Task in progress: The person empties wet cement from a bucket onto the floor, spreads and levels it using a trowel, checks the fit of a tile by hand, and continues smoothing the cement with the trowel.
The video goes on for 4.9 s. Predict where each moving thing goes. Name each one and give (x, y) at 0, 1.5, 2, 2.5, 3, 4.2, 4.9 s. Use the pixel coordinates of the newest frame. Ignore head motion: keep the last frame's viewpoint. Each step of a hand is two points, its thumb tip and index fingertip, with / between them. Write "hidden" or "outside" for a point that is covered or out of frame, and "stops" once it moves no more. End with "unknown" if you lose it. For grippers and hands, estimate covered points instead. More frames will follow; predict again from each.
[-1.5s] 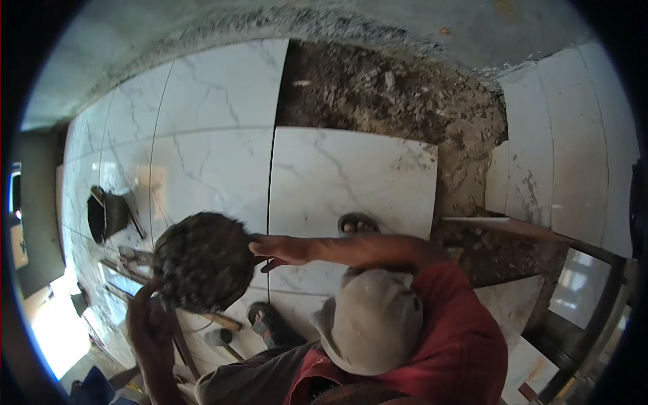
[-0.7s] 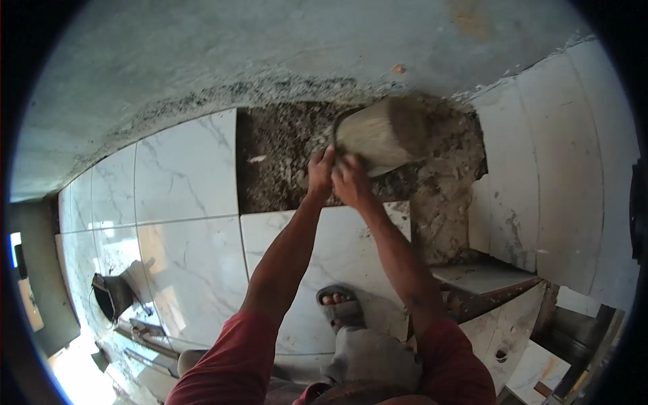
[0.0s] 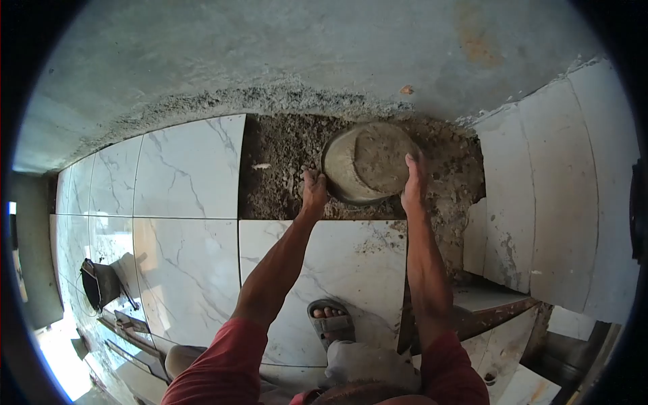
cement-stained gray-brown bucket: (370, 162) (135, 328) outside outside outside hidden hidden
black bucket with wire handle: (101, 283) (101, 283) (101, 283) (101, 283) (101, 283) (131, 282) (190, 281)
pointed trowel with wooden handle: (94, 263) (94, 263) (94, 263) (94, 263) (94, 263) (193, 242) (225, 241)
left hand: (324, 174)/(320, 174) (125, 344)/(121, 340) outside outside (106, 322)/(112, 315) (137, 303)/(135, 292) (192, 315)/(194, 302)
right hand: (413, 154)/(416, 147) (229, 284)/(227, 270) (232, 315)/(232, 303) (223, 310)/(208, 297) (230, 313)/(204, 285) (144, 324)/(130, 304) (224, 273)/(218, 265)

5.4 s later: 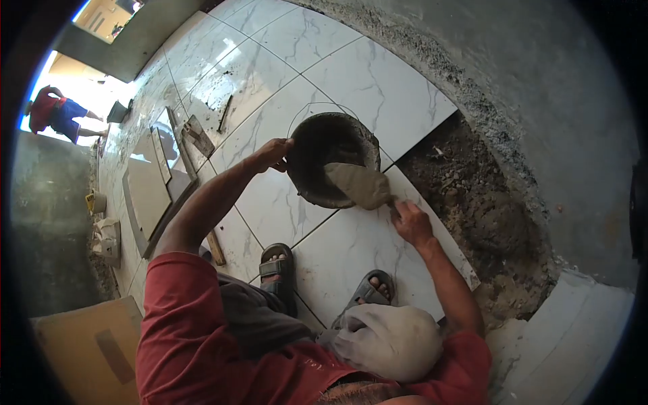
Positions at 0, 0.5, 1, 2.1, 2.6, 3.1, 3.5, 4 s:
black bucket with wire handle: (333, 160) (330, 160) (332, 160) (297, 153) stops
pointed trowel with wooden handle: (364, 188) (390, 190) (487, 248) (528, 254) (510, 271) (524, 233) (527, 243) (521, 251)
left hand: (293, 140)/(295, 151) (289, 141)/(297, 151) (291, 140)/(299, 142) (259, 134)/(266, 133) stops
right hand: (396, 214)/(396, 202) (394, 235)/(401, 221) (464, 269)/(472, 267) (510, 270)/(513, 273) (486, 288)/(491, 291) (521, 245)/(521, 249) (528, 260)/(534, 258) (513, 274)/(515, 274)

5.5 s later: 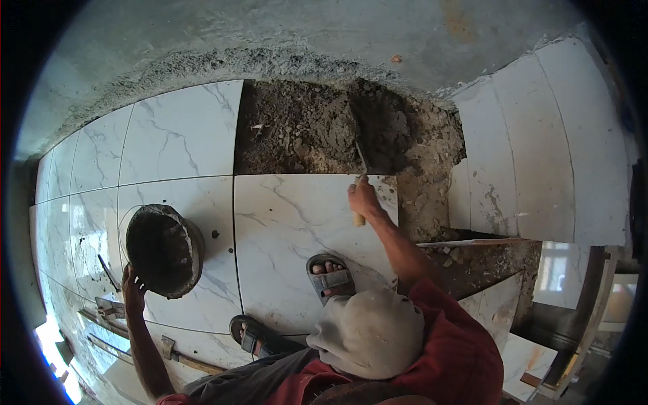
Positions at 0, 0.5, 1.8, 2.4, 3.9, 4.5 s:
pointed trowel with wooden handle: (360, 160) (347, 162) (394, 119) (388, 109) (421, 135) (406, 125)
left hand: (130, 266)/(135, 261) (131, 265)/(135, 259) (242, 233)/(229, 199) stops
right hand: (349, 186)/(362, 182) (335, 190)/(346, 184) (382, 137)/(392, 136) (370, 126)/(373, 129) (409, 144)/(412, 149) (398, 139)/(402, 140)

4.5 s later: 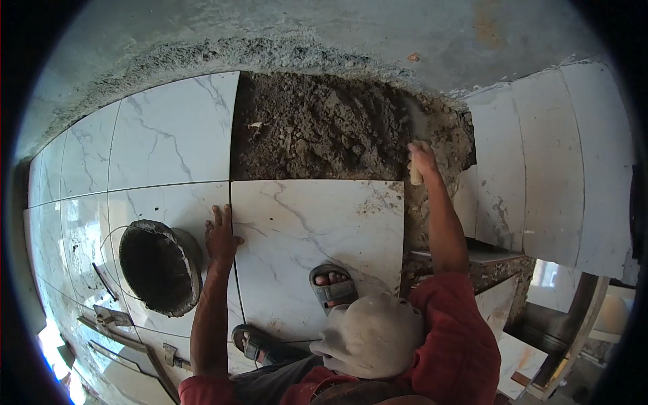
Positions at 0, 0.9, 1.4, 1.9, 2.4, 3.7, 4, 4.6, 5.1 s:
pointed trowel with wooden handle: (418, 130) (415, 154) (409, 179) (419, 153) (419, 153) (416, 187) (399, 188) (406, 164) (364, 176)
right hand: (410, 145)/(413, 145) (409, 178)/(420, 173) (396, 189)/(401, 190) (409, 171)/(419, 165) (415, 167)/(427, 162) (403, 205)/(403, 205) (376, 196)/(375, 200) (380, 171)/(384, 174) (335, 194)/(341, 198)

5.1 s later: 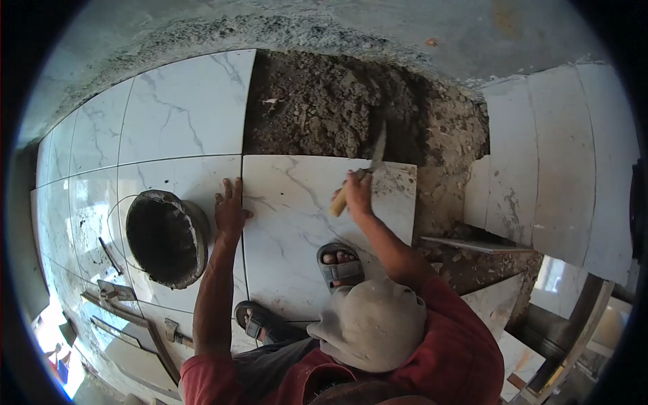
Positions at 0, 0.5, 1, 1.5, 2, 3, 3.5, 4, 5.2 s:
pointed trowel with wooden handle: (378, 155) (318, 138) (350, 133) (390, 102) (385, 95) (350, 126) (319, 93) (339, 131) (302, 102)
left hand: (247, 215)/(237, 179) (248, 215)/(236, 178) (248, 214)/(239, 178) (249, 216)/(239, 178) (248, 216)/(238, 179) (248, 215)/(240, 179) (253, 230)/(245, 192) (249, 185)/(235, 165) (246, 178)/(234, 156)
right hand: (347, 171)/(353, 175) (298, 160)/(311, 154) (325, 150)/(337, 148) (368, 117)/(373, 117) (363, 105)/(368, 102) (326, 147)/(335, 144) (306, 119)/(317, 111) (359, 167)/(363, 157) (326, 102)/(329, 93)

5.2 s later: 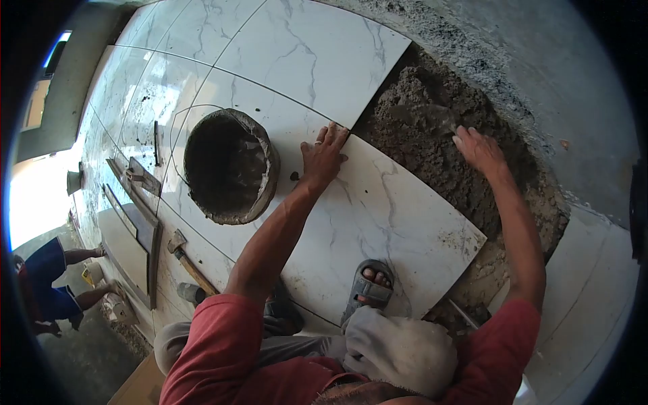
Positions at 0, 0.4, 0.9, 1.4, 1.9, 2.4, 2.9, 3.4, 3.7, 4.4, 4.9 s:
pointed trowel with wooden handle: (433, 120) (433, 107) (439, 127) (444, 146) (440, 134) (400, 171) (329, 150) (321, 121) stops
hatchet with wooden handle: (189, 264) (189, 264) (189, 264) (189, 264) (189, 264) (180, 282) (229, 269) (220, 258) (224, 264) stops
left hand: (343, 158)/(344, 130) (343, 157)/(340, 131) (343, 158)/(341, 132) (235, 287)/(236, 281) (195, 261)/(194, 260) (190, 288)/(184, 281) (235, 284)/(224, 276) (228, 273)/(215, 265) (217, 280)/(207, 267) (362, 383)/(354, 366) (507, 344)/(493, 345)
right hand: (458, 138)/(463, 131) (447, 126)/(446, 134) (437, 154)/(434, 158) (456, 167)/(463, 160) (435, 196)/(447, 176) (403, 231)/(415, 217) (338, 211)/(349, 193) (372, 231)/(378, 216) (402, 311)/(405, 310) (505, 398)/(499, 395) (532, 363)/(526, 356)

